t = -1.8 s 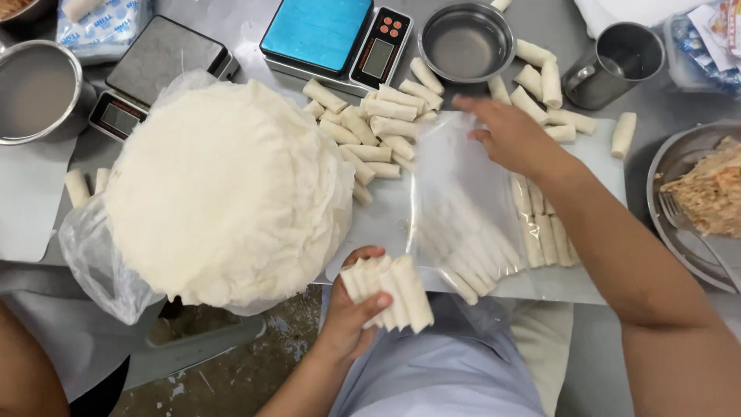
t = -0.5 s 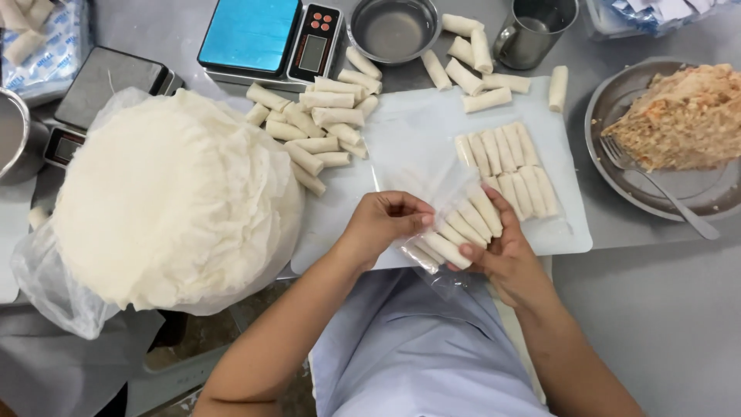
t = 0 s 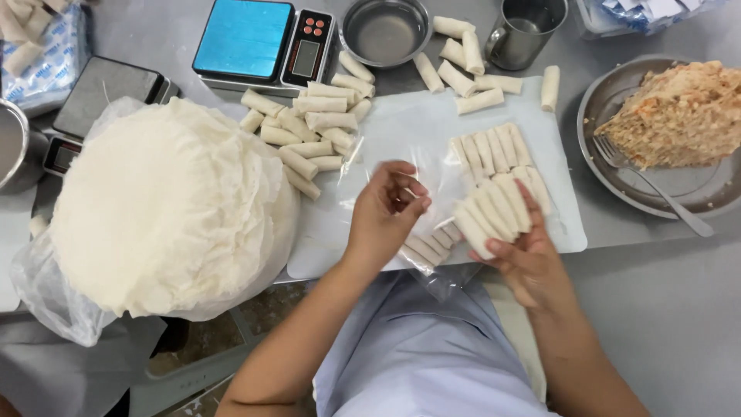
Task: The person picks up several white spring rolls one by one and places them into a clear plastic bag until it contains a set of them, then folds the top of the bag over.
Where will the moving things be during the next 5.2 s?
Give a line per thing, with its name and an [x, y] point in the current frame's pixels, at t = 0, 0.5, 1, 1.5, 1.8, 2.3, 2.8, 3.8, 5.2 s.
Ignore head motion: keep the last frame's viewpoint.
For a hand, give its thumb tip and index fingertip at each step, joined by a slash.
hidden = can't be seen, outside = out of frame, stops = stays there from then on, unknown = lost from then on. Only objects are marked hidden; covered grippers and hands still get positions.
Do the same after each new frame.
clear plastic bag: [405, 185] [420, 169] [442, 182] [487, 155] [507, 183] [511, 222] [446, 232] [447, 219] [449, 178]
bunch of white spring rolls: [492, 214] [506, 219] [497, 215] [494, 194] [501, 181] [493, 186] [405, 232] [416, 216] [412, 171]
left hand: [433, 200]/[430, 179] [463, 232]/[487, 193] [483, 244]/[502, 201] [496, 243]/[519, 216] [524, 268]/[546, 257] [461, 290]/[473, 274] [385, 222]/[409, 191] [375, 187]/[411, 164] [343, 136]/[332, 113]
right hand: [487, 245]/[518, 183] [499, 247]/[526, 190] [491, 249]/[513, 204] [511, 230]/[523, 198] [495, 219]/[525, 175] [480, 227]/[556, 166] [499, 237]/[476, 203] [475, 216]/[469, 187] [527, 103]/[551, 92]

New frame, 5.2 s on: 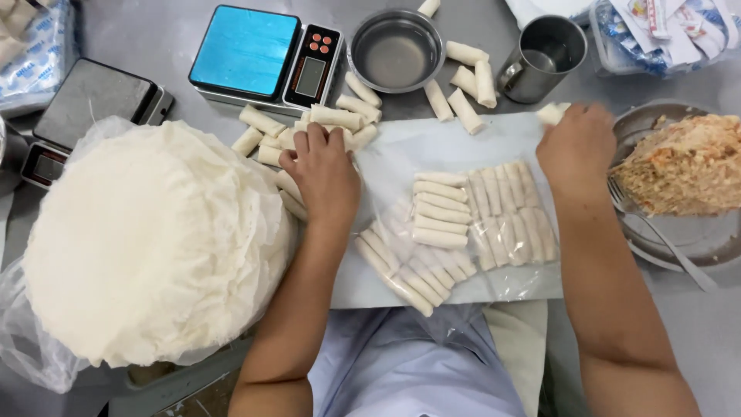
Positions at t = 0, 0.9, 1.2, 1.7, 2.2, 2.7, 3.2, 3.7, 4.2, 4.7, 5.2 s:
clear plastic bag: [480, 218] [480, 218] [480, 218] [480, 218] [480, 218] [480, 218] [480, 218] [480, 218] [480, 218] [473, 209] [492, 228]
bunch of white spring rolls: [441, 210] [441, 210] [441, 210] [441, 210] [441, 210] [441, 210] [441, 210] [441, 210] [441, 210] [444, 195] [470, 194]
bunch of white spring rolls: hidden [391, 216] [349, 242] [349, 225] [340, 229] [353, 214] [343, 228] [347, 217] [394, 236] [609, 231] [700, 276]
left hand: [348, 158]/[338, 134] [385, 205]/[387, 185] [339, 223]/[340, 210] [344, 216]/[326, 194] [333, 220]/[320, 193] [345, 207]/[319, 181] [336, 213]/[317, 199] [340, 207]/[313, 186] [384, 241]/[358, 202] [450, 222]/[439, 189] [505, 268]/[506, 204]
right hand: [540, 133]/[565, 124] [403, 227]/[409, 183] [396, 185]/[386, 168] [369, 231]/[377, 184] [341, 119]/[339, 90] [378, 204]/[374, 176] [324, 140]/[322, 116] [377, 173]/[372, 152] [425, 247]/[434, 222] [598, 264]/[645, 215] [660, 303]/[736, 255]

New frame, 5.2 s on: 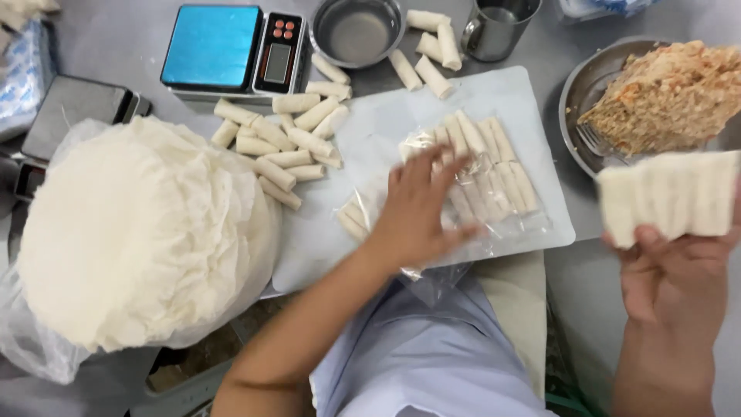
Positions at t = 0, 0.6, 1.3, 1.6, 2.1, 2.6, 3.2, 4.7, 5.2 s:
clear plastic bag: [463, 180] [470, 180] [497, 187] [493, 203] [500, 184] [495, 174] stops
bunch of white spring rolls: [438, 148] [446, 156] [478, 158] [484, 177] [478, 141] stops
bunch of white spring rolls: [668, 197] [515, 240] [547, 206] [514, 222] [504, 187] stops
bunch of white spring rolls: hidden hidden hidden hidden hidden hidden [301, 171] [319, 193] [317, 216]
left hand: [476, 214]/[473, 153] [487, 227]/[481, 232] [543, 239]/[542, 236] [544, 268]/[547, 262] [471, 235]/[488, 211] [303, 173]/[301, 160] [282, 160]/[290, 147] [328, 188]/[310, 169] [315, 200]/[300, 181]
right hand: [632, 230]/[700, 170] [503, 267]/[543, 229] [545, 239]/[573, 203] [531, 255]/[557, 214] [563, 234]/[568, 205] [306, 152]/[305, 124] [326, 173]/[326, 167] [337, 206]/[336, 163] [327, 195]/[318, 176]

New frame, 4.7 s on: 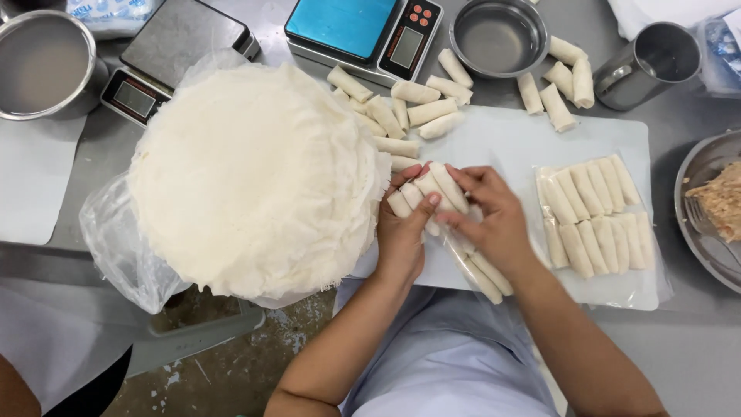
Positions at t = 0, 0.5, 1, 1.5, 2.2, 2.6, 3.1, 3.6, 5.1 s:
bunch of white spring rolls: [426, 195] [413, 215] [421, 204] [456, 225] [544, 296] [505, 270] [529, 266] [515, 253] [550, 228]
clear plastic bag: hidden hidden hidden [507, 219] [483, 224] [441, 205] [470, 205] [474, 197] [565, 265]
left hand: [439, 192]/[419, 168] [422, 201]/[401, 176] [439, 194]/[409, 162] [445, 209]/[455, 191] [473, 272]/[491, 241] [484, 241]/[461, 243] [494, 222]/[502, 228] [515, 250]/[544, 221] [495, 251]/[493, 232]
right hand: [443, 213]/[455, 171] [432, 199]/[426, 177] [476, 150]/[466, 122] [465, 251]/[505, 199] [564, 335]/[576, 264] [518, 312]/[538, 243] [547, 302]/[557, 235] [511, 275]/[540, 229] [571, 249]/[615, 193]

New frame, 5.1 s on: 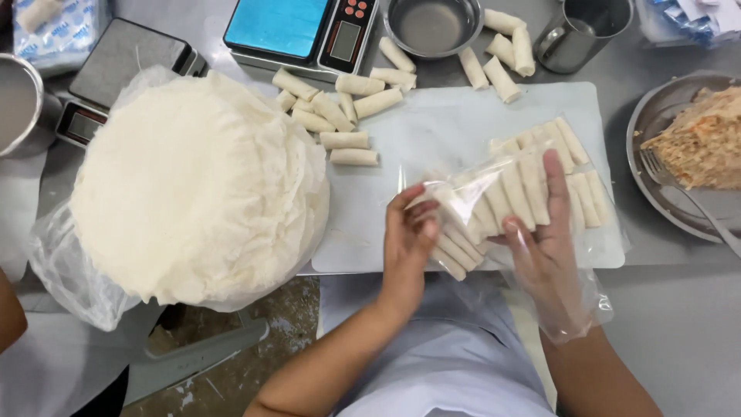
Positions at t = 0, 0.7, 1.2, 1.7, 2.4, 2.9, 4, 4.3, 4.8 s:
bunch of white spring rolls: [504, 197] [374, 250] [383, 236] [437, 258] [445, 261] [455, 204] stops
clear plastic bag: [521, 232] [427, 243] [432, 220] [479, 253] [484, 260] [467, 182] stops
white spring roll: [360, 85] [356, 80] [588, 173] [520, 233] [457, 222] [445, 166] stops
bunch of white spring rolls: hidden hidden hidden hidden hidden [360, 160] [391, 179] [376, 186] [370, 181]
left hand: [436, 225]/[437, 207] [344, 237]/[362, 208] [349, 218]/[376, 196] [403, 226]/[438, 210] [422, 199]/[469, 219] [364, 180]/[355, 146] [386, 172]/[384, 145] [370, 175]/[371, 159] [377, 171]/[371, 157]
right hand: [509, 213]/[550, 153] [385, 85]/[377, 65] [584, 186]/[579, 142] [546, 255]/[528, 219] [545, 256]/[538, 247] [491, 80]/[504, 74] [404, 201]/[411, 158] [390, 193]/[392, 158] [385, 125]/[385, 104]

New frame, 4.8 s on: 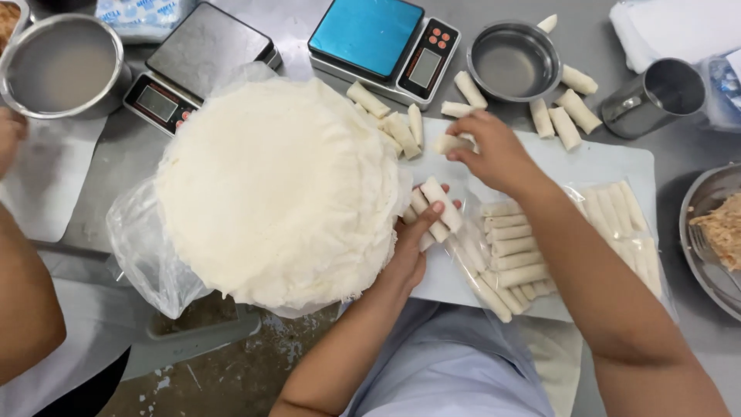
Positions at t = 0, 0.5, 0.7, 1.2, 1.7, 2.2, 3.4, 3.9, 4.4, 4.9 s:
bunch of white spring rolls: [431, 212] [438, 216] [437, 213] [450, 207] [441, 224] [449, 215] [485, 238] [507, 244] [517, 247] [509, 248]
white spring roll: [541, 117] [541, 117] [541, 117] [541, 117] [541, 117] [527, 123] [575, 155] stops
left hand: [444, 205]/[432, 188] [442, 197]/[434, 182] [433, 202]/[433, 186] [451, 204]/[441, 178] [453, 223]/[434, 187] [451, 212]/[441, 178] [487, 236]/[470, 202] [488, 231]/[496, 208] [507, 241]/[508, 207] [503, 244]/[497, 210]
right hand: [448, 159]/[451, 139] [466, 175]/[465, 173] [454, 128]/[460, 112] [480, 215]/[486, 182] [513, 147]/[517, 152] [526, 134]/[542, 111] [524, 247]/[538, 222] [515, 273]/[558, 227] [509, 281]/[569, 234] [507, 282]/[560, 228]

